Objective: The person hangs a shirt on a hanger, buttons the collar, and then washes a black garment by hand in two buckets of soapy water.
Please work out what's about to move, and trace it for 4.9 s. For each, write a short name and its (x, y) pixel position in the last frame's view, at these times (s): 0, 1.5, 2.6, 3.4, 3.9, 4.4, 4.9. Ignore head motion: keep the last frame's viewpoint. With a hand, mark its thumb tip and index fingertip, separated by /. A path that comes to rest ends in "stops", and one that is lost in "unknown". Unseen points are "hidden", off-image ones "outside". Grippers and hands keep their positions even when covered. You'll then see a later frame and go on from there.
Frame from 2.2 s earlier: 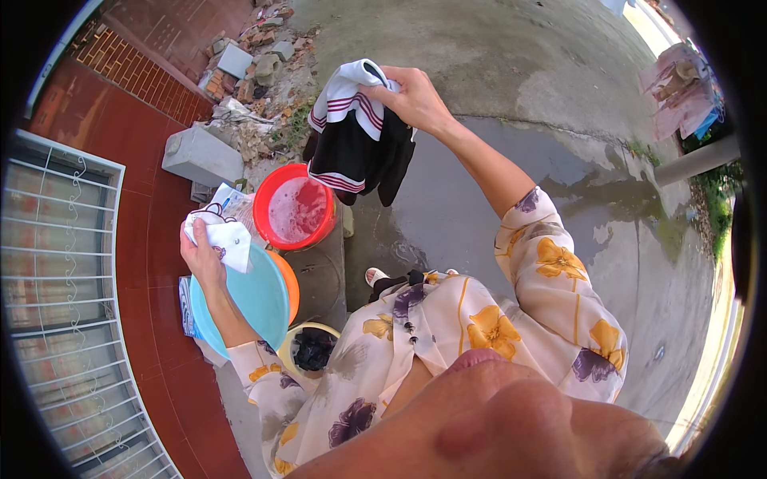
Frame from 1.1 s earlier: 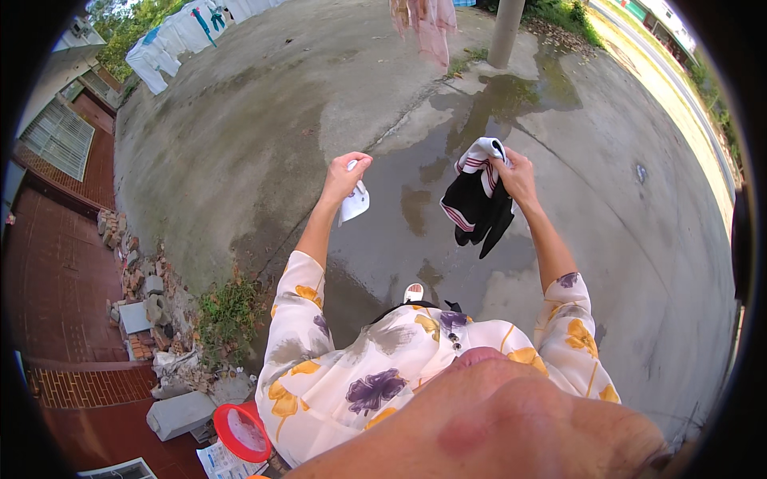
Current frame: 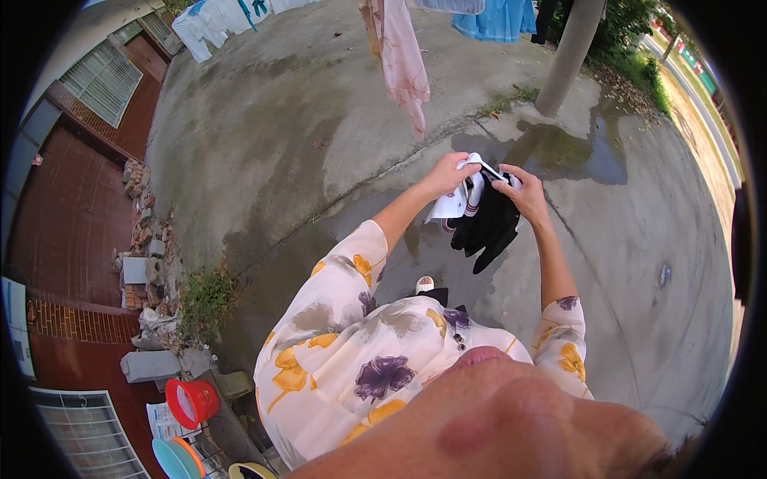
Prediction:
black sailor shirt with white collar: (484, 216) (418, 166) (407, 158) (403, 157) (401, 157) (395, 158) (411, 151)
purple clothes hanger: hidden outside outside outside (469, 12) (541, 121) (439, 159)
white cloth panel with star emblem: (447, 206) (390, 166) (382, 159) (382, 160) (379, 160) (373, 157) hidden
left hand: (478, 165)/(476, 167) (388, 129)/(385, 123) (381, 122)/(377, 118) (380, 125)/(376, 120) (375, 123)/(372, 119) (374, 119)/(369, 115) (402, 110)/(399, 104)
right hand: (495, 184)/(502, 167) outside outside outside (473, 24)/(479, 16) (557, 126)/(550, 121) (442, 148)/(432, 127)

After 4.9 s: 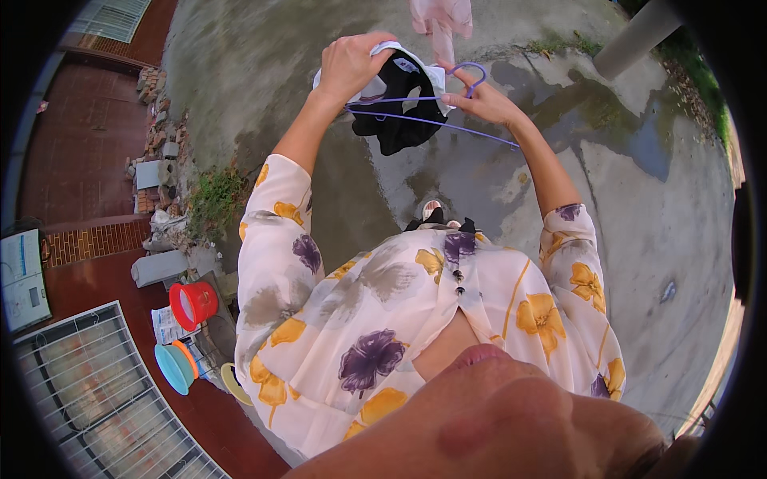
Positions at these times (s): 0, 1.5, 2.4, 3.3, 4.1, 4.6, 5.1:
black sailor shirt with white collar: (398, 101) (400, 116) (378, 137) (353, 128) (356, 131) (366, 121) (388, 109)
purple clothes hanger: (437, 110) (437, 91) (426, 104) (411, 112) (411, 102) (408, 72) (372, 66)
white cloth panel with star emblem: hidden (335, 141) (277, 114) (216, 110) (241, 128) (260, 141) (223, 136)
left hand: (393, 50)/(392, 42) (391, 103)/(375, 81) (352, 97)/(343, 82) (291, 92)/(276, 89) (288, 84)/(272, 82) (280, 82)/(262, 86) (277, 83)/(261, 88)
right hand: (442, 100)/(438, 70) (440, 62)/(449, 75) (421, 75)/(441, 89) (417, 100)/(416, 76) (447, 137)/(438, 118) (449, 99)/(448, 97) (505, 55)/(511, 45)

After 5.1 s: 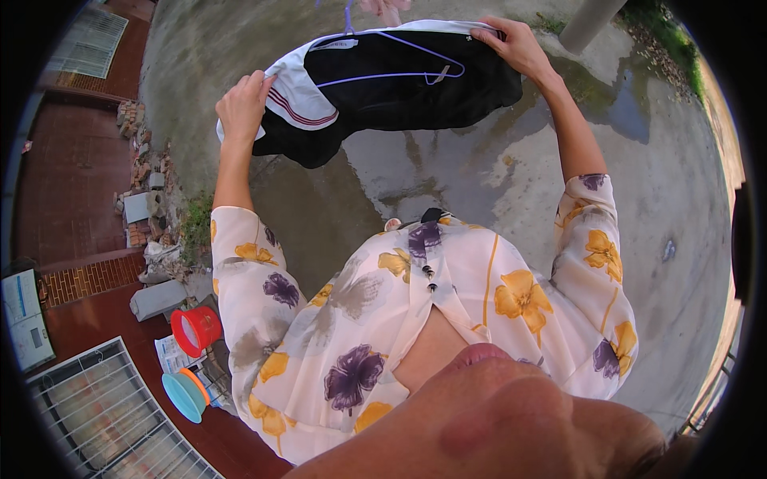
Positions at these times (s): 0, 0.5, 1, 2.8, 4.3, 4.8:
black sailor shirt with white collar: (378, 90) (374, 96) (373, 96) (371, 90) (330, 89) (314, 79)
purple clothes hanger: (360, 54) (354, 54) (346, 57) (342, 45) (321, 37) (309, 22)
white cloth panel with star emblem: (223, 131) (249, 116) (245, 117) (277, 135) (243, 129) (278, 95)
left hand: (273, 77)/(258, 83) (265, 66)/(253, 69) (262, 69)/(250, 72) (272, 90)/(264, 95) (232, 87)/(231, 83) (275, 44)/(263, 46)
right hand: (474, 32)/(477, 25) (468, 79)/(464, 61) (465, 65)/(463, 50) (442, 71)/(440, 71) (339, 28)/(351, 22) (326, 19)/(340, 15)

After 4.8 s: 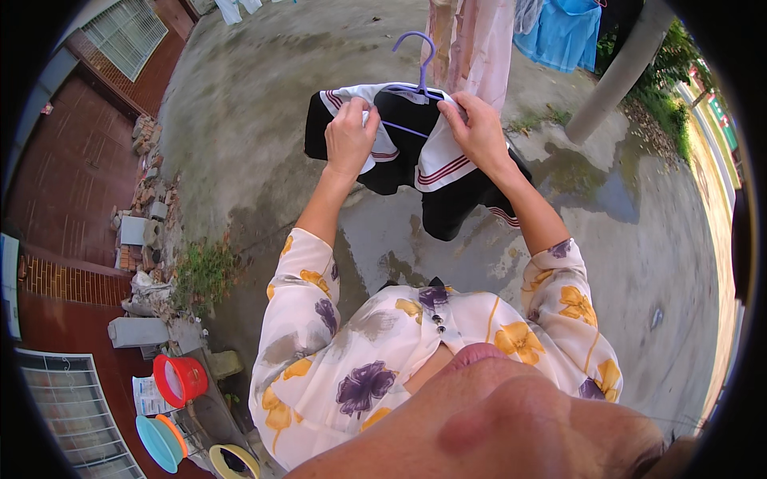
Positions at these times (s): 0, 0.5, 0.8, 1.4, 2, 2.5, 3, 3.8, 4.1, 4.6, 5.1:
black sailor shirt with white collar: (410, 156) (390, 138) (368, 124) (339, 124) (363, 104) (372, 110) (370, 43) (307, 32) (252, 42) (310, 42) (304, 50)
purple clothes hanger: (418, 101) (413, 98) (415, 94) (401, 91) (380, 69) (377, 61) outside outside outside outside outside
white cloth panel with star emblem: (367, 162) (346, 144) (334, 134) (304, 107) hidden hidden (306, 23) outside (275, 15) (336, 29) (371, 30)
pale pink garment: (479, 50) (479, 50) (479, 50) (479, 50) (482, 42) (467, 29) (458, 110) stops
left hand: (376, 110)/(363, 108) (377, 113)/(369, 105) (356, 88)/(356, 80) (370, 87)/(366, 83) (350, 61)/(346, 56) (347, 59)/(342, 56) outside outside outside outside outside
right hand: (441, 105)/(448, 104) (433, 99)/(444, 101) (436, 102)/(446, 103) (420, 95)/(432, 98) outside outside outside outside outside outside outside

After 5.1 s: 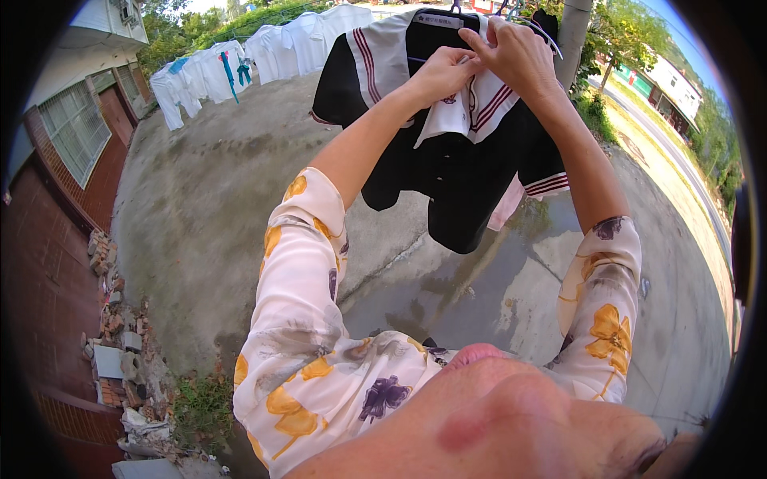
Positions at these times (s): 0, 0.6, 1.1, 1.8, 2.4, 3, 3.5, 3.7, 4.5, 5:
black sailor shirt with white collar: (446, 138) (435, 117) (390, 107) (394, 110) (394, 110) (394, 110) (400, 121) (404, 125) (414, 125) (412, 127)
white cloth panel with cat face: hidden hidden hidden (431, 141) (441, 162) (427, 145) (417, 157) (431, 141) (466, 115) (463, 101)
white cloth panel with star emblem: (445, 117) (417, 79) (356, 101) (386, 171) (355, 181) (382, 175) (388, 190) (405, 181) (447, 160) (453, 149)
left hand: (482, 63)/(481, 72) (446, 26)/(432, 29) (377, 33)/(384, 38) (404, 114)/(415, 130) (400, 159)/(406, 154) (408, 128)/(413, 132) (418, 141)/(420, 144) (428, 133)/(429, 127) (457, 106)/(464, 91) (448, 78)/(460, 74)
right hand: (465, 34)/(495, 38) (473, 34)/(486, 35) (466, 81)/(456, 65) (448, 113)/(438, 118) (455, 140)/(452, 133) (465, 100)/(457, 83) (489, 109)/(484, 103) (501, 106)/(490, 101) (499, 108)/(490, 106) (487, 106)/(483, 103)

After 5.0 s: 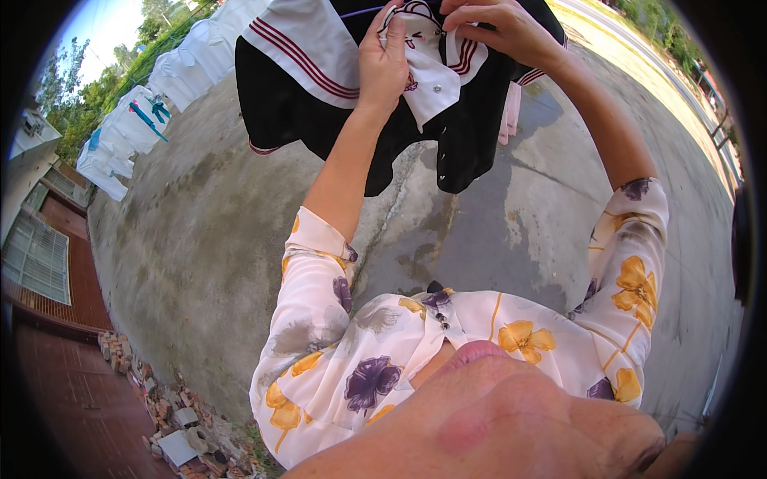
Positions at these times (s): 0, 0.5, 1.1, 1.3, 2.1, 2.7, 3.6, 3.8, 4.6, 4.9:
black sailor shirt with white collar: (407, 84) (391, 87) (385, 84) (378, 79) (366, 78) (384, 76) (340, 59) (354, 46) (372, 33) (372, 33)
white cloth panel with cat face: (421, 34) (418, 33) (416, 29) (414, 24) (394, 16) (386, 33) outside (340, 6) stops
white cloth panel with star emblem: (431, 91) (430, 93) (426, 91) (421, 89) (395, 97) (345, 138) (242, 120) (248, 112) (327, 127) (330, 134)
left hand: (398, 12)/(408, 4) (400, 19)/(413, 34) (400, 15)/(408, 30) (398, 9)/(406, 22) (384, 13)/(393, 17) (350, 64)/(347, 56) (246, 42)/(235, 7) (254, 32)/outside (283, 77)/(295, 77) (303, 79)/(315, 75)
right hand: (461, 32)/(455, 30) (450, 24)/(447, 16) (446, 21)/(443, 14) (442, 12)/(439, 4) (424, 0)/outside (447, 5)/outside (338, 41)/(321, 30) (307, 86)/(300, 69) (340, 85)/(332, 89) (331, 82)/(325, 78)

